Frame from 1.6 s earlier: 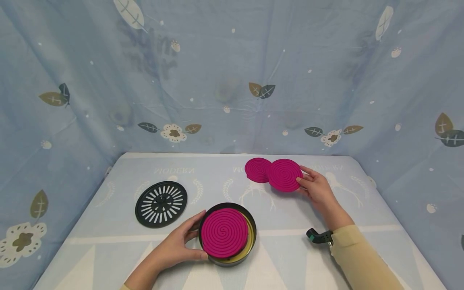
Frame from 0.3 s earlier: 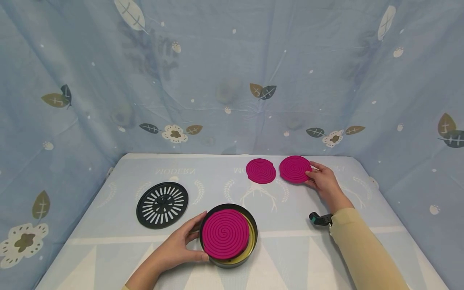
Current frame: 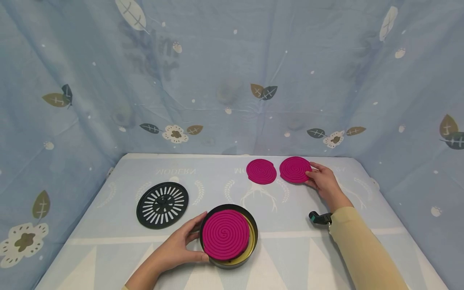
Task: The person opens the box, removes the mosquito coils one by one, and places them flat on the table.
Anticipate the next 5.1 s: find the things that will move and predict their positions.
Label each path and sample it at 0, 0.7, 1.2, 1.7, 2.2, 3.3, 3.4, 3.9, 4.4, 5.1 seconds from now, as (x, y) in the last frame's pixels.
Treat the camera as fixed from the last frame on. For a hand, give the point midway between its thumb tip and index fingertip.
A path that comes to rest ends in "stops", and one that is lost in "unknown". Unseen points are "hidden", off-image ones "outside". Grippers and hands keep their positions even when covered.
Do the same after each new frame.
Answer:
right hand: (308, 167) (307, 168) (313, 168) (312, 166) (300, 165) (271, 180) (268, 182) (255, 188) (241, 196) (232, 206)

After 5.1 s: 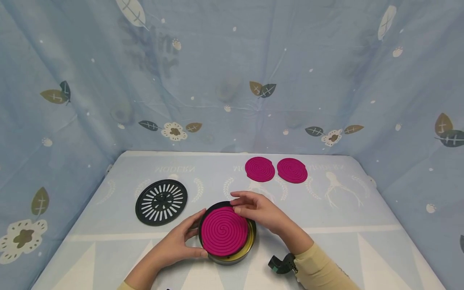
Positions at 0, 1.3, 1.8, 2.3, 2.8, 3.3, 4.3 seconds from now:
magenta spiral mosquito coil: (224, 231) (224, 231) (224, 232) (224, 233) (226, 234) (226, 234) (243, 211)
right hand: (230, 203) (229, 208) (228, 209) (230, 211) (230, 217) (230, 218) (252, 197)

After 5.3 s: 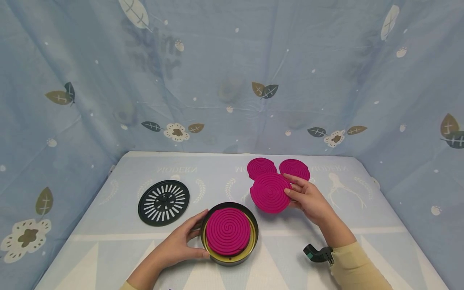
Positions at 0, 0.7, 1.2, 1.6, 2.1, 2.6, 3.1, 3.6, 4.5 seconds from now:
magenta spiral mosquito coil: (271, 193) (294, 179) (306, 175) (313, 174) (323, 172) (331, 172) stops
right hand: (282, 183) (306, 175) (320, 171) (327, 171) (336, 169) (344, 171) (342, 170) (342, 170) (350, 172)

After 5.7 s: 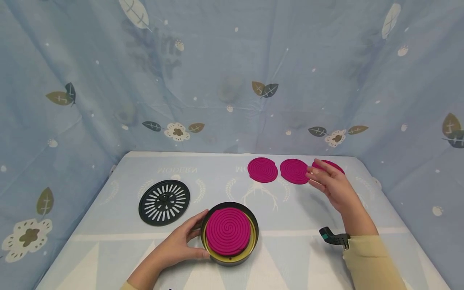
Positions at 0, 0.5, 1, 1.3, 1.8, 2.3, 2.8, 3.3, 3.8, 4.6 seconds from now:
right hand: (312, 166) (276, 178) (257, 192) (247, 201) (240, 208) (238, 211) (234, 215) (235, 213) (235, 208) (238, 217)

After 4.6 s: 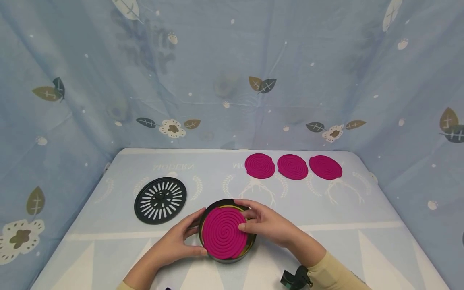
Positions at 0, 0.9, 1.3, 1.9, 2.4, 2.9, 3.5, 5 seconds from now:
magenta spiral mosquito coil: (225, 233) (225, 232) (228, 226) (246, 208) (259, 199) (269, 197) stops
right hand: (235, 214) (234, 220) (240, 214) (259, 201) (273, 193) (283, 193) (283, 193) (284, 200)

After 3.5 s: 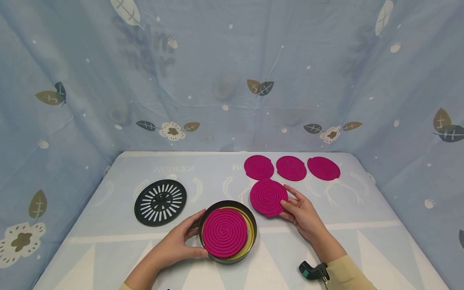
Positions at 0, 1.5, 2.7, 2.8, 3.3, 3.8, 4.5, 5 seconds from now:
right hand: (282, 194) (283, 200) (289, 203) (288, 203) (287, 203) (287, 202) (262, 202) (246, 203)

